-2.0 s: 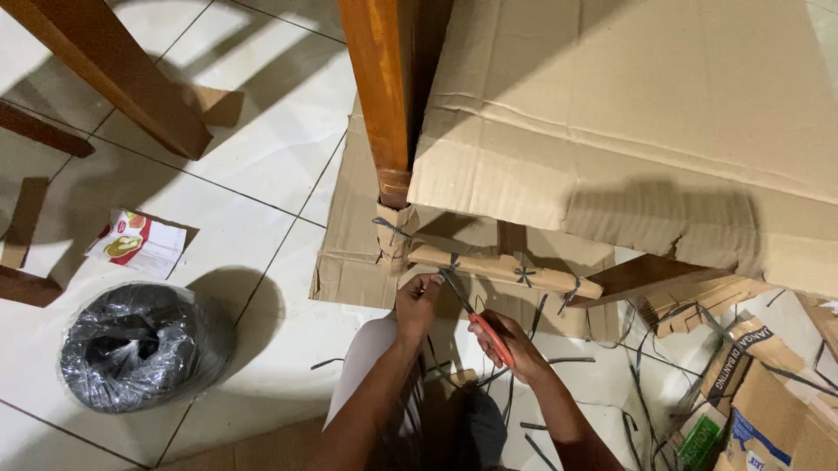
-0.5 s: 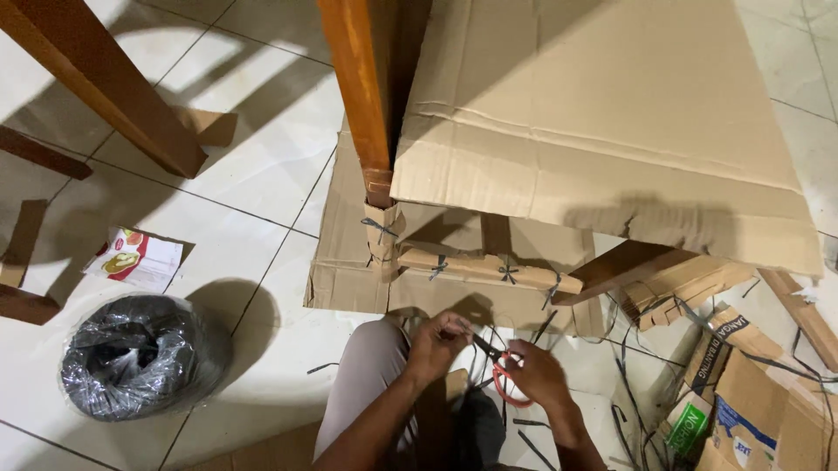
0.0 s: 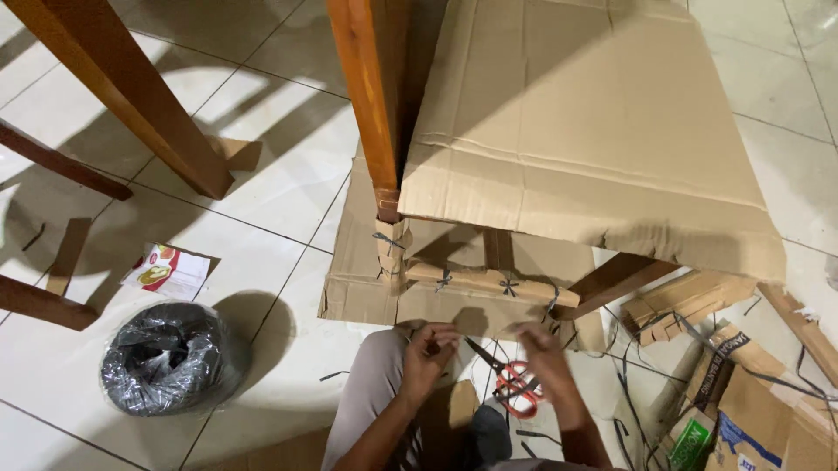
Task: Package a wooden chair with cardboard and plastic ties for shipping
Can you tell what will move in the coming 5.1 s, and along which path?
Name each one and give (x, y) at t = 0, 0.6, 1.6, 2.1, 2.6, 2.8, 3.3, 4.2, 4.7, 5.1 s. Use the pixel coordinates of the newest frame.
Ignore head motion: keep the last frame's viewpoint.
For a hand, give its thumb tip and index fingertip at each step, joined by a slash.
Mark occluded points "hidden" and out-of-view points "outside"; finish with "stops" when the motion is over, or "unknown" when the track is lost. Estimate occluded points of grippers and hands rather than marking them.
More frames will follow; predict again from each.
carved wooden chair: (382, 137) (373, 123) (337, 44) outside stops
large creased cardboard sheet: (576, 131) (575, 153) (502, 149) (505, 142) (500, 159) (491, 154) (494, 155) (496, 154) (499, 163) (488, 155)
long black plastic tie: hidden (700, 351) (631, 351) (584, 350) (553, 366) (559, 362) (548, 344) (536, 335) (541, 347) (548, 340)
left hand: (456, 347)/(454, 331) (404, 250)/(381, 231) (320, 156)/(313, 168) (379, 184)/(376, 191) (386, 198)/(371, 199) (386, 209)/(375, 206) (386, 218)/(372, 209) (438, 220)/(416, 216) (433, 220)/(423, 237) (428, 241)/(444, 230)
right hand: (520, 335)/(510, 329) (673, 302)/(639, 306) (575, 301)/(563, 294) (694, 248)/(629, 239) (630, 221)/(612, 230) (632, 212)/(619, 217) (624, 222)/(609, 230) (596, 290)/(632, 210) (642, 212)/(617, 209) (669, 193)/(612, 206)

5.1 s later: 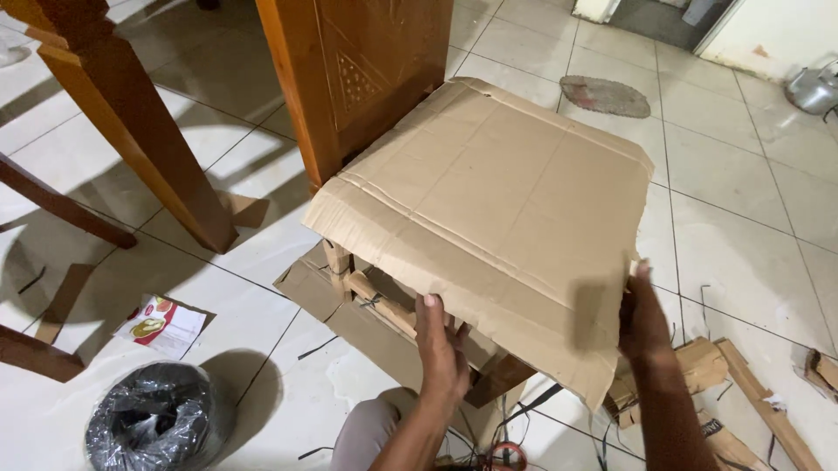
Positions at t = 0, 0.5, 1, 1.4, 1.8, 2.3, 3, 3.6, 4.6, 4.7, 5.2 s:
carved wooden chair: (360, 102) (356, 100) (355, 98) (384, 71) (422, 57) (444, 73) (458, 72) stops
large creased cardboard sheet: (487, 220) (489, 217) (490, 221) (488, 208) (481, 205) (472, 217) (477, 218) (479, 209) (464, 209) stops
long black plastic tie: (542, 398) hidden hidden hidden hidden (455, 381) (592, 396) (559, 377) (592, 358) (600, 351) (620, 342)
left hand: (430, 302)/(445, 288) (469, 318)/(432, 310) (477, 315)/(472, 297) (417, 279)/(411, 276) (353, 225)/(365, 227) (326, 217)/(338, 226) (460, 331)/(478, 269) (453, 296)/(479, 270) (460, 278)/(481, 245) stops
right hand: (651, 265)/(602, 269) (603, 238)/(582, 233) (544, 255)/(530, 254) (540, 299)/(527, 298) (509, 300)/(497, 300) (494, 318)/(482, 319) (532, 317)/(528, 275) (524, 296)/(530, 279) (640, 229)/(655, 238) (628, 226)/(644, 234) (618, 217)/(636, 245)

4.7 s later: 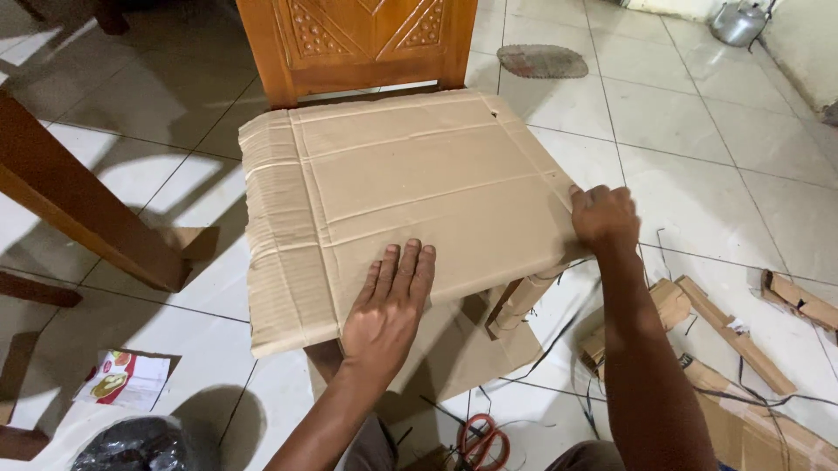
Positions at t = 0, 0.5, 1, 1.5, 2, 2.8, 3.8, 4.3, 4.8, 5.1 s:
carved wooden chair: (364, 63) (364, 63) (395, 63) (392, 63) (395, 60) (384, 68) (381, 66) (295, 351) stops
large creased cardboard sheet: (409, 205) (407, 205) (407, 211) (408, 215) (408, 215) (399, 219) (375, 205) (377, 205) (377, 202) (387, 212)
long black plastic tie: (557, 335) (571, 327) (554, 354) (543, 376) (569, 369) stops
left hand: (411, 282)/(426, 246) (412, 281)/(427, 251) (371, 301)/(395, 267) (307, 186)/(255, 183) (292, 164)/(254, 185) (284, 165)/(251, 190) (426, 285)/(440, 255) (429, 284)/(440, 254) (449, 313)/(449, 273) (491, 408)/(493, 395)
right hand: (573, 195)/(591, 200) (560, 189)/(584, 212) (558, 236)/(578, 262) (551, 233)/(577, 259) (534, 210)/(553, 209) (525, 166)/(540, 185) (524, 170)/(536, 187) (534, 208)/(554, 197) (565, 268)/(585, 243) (632, 288)/(647, 271)

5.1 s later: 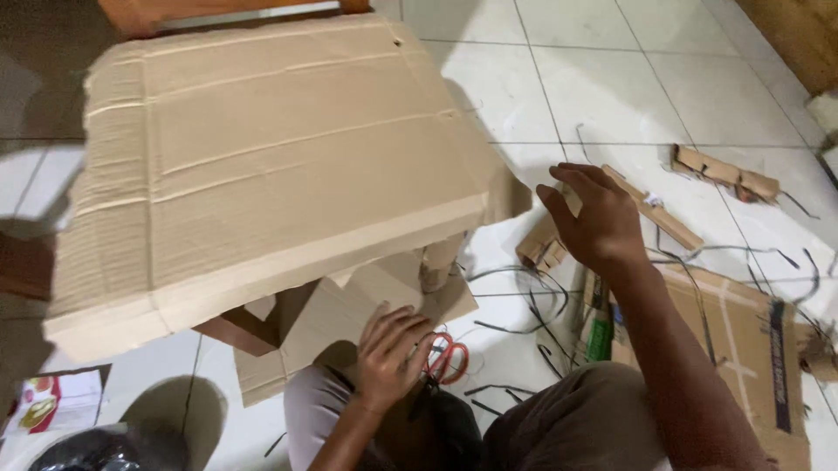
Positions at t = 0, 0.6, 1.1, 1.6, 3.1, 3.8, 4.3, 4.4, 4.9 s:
carved wooden chair: (236, 10) (236, 10) (236, 10) (236, 10) (236, 10) (236, 10) (236, 10) (236, 10) (253, 126)
large creased cardboard sheet: (281, 164) (281, 164) (281, 164) (281, 164) (281, 164) (281, 164) (281, 164) (281, 164) (297, 152)
long black plastic tie: (517, 272) (517, 272) (517, 272) (517, 272) (474, 332) (383, 367) (339, 343) (354, 327) (512, 296)
left hand: (432, 337)/(431, 324) (493, 388)/(494, 382) (486, 396)/(489, 390) (478, 389)/(480, 386) (429, 339)/(425, 339) (359, 379)/(347, 390) (325, 397)/(316, 399) (310, 397)/(307, 394) (206, 316)/(183, 312)
right hand: (544, 191)/(556, 173) (641, 278)/(639, 273) (531, 344)/(531, 336) (510, 319)/(502, 312) (542, 319)/(541, 306) (339, 373)/(339, 371) (328, 362)/(325, 359) (354, 355)/(348, 341) (419, 265)/(460, 277)

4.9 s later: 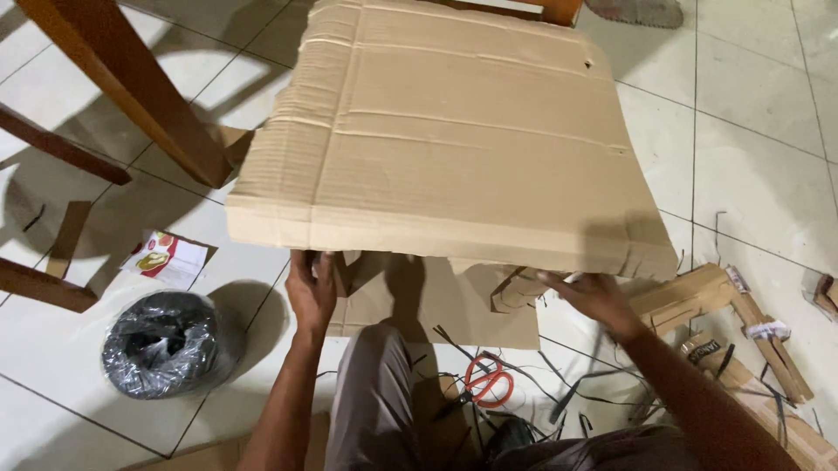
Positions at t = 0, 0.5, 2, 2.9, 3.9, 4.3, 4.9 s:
carved wooden chair: (452, 105) (468, 113) (432, 246) (462, 172) stops
large creased cardboard sheet: (452, 137) (481, 124) (536, 114) (575, 115) (568, 126) stops
folded cardboard strip: (678, 300) (678, 300) (678, 300) (678, 300) (678, 300) (678, 300) (689, 285)
long black plastic tie: (596, 347) (579, 305) (560, 302) (626, 305) (606, 364) (604, 405) (612, 390)
left hand: (330, 249)/(312, 239) (372, 249)/(355, 239) (438, 292)/(438, 285) (434, 358)/(437, 348) (470, 320)/(482, 319) (515, 386)/(519, 383) (482, 401)/(484, 393)
right hand: (527, 279)/(556, 306) (562, 239)/(590, 255) (562, 204)/(546, 238) (614, 256)/(611, 257) (567, 340)/(570, 338) (594, 392)/(603, 384) (622, 325)/(643, 312)

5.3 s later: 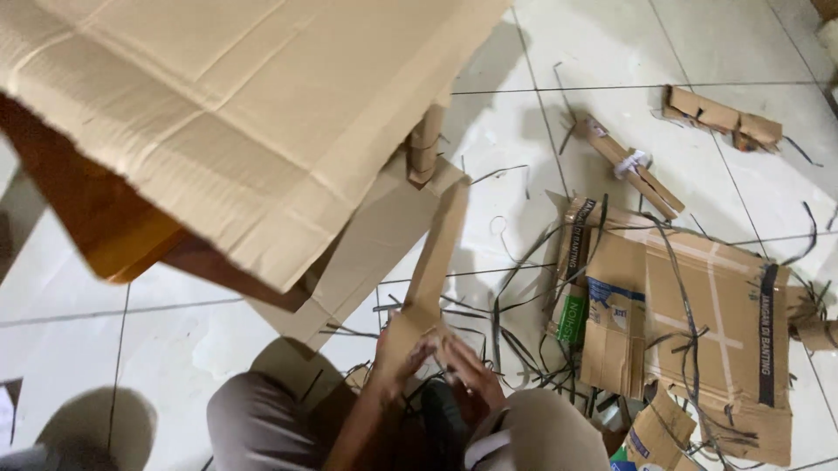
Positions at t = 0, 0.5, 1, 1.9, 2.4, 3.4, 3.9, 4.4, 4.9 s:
folded cardboard strip: (432, 268) (389, 304) (406, 315) (305, 331) (245, 288) (257, 271) (257, 254) (248, 250) (244, 256)
left hand: (388, 316)/(419, 315) (386, 347)/(394, 347) (393, 391)/(380, 383) (260, 386)/(218, 357) (257, 344)/(203, 315) (249, 306)/(191, 274) (253, 289)/(180, 254) (272, 256)/(204, 216) (268, 264)/(206, 230)
right hand: (452, 382)/(453, 350) (441, 380)/(445, 389) (434, 329)/(421, 299) (312, 361)/(287, 309) (279, 312)/(289, 282) (287, 278)/(282, 254) (289, 245)/(289, 223) (277, 239)/(267, 241) (284, 251)/(282, 239)

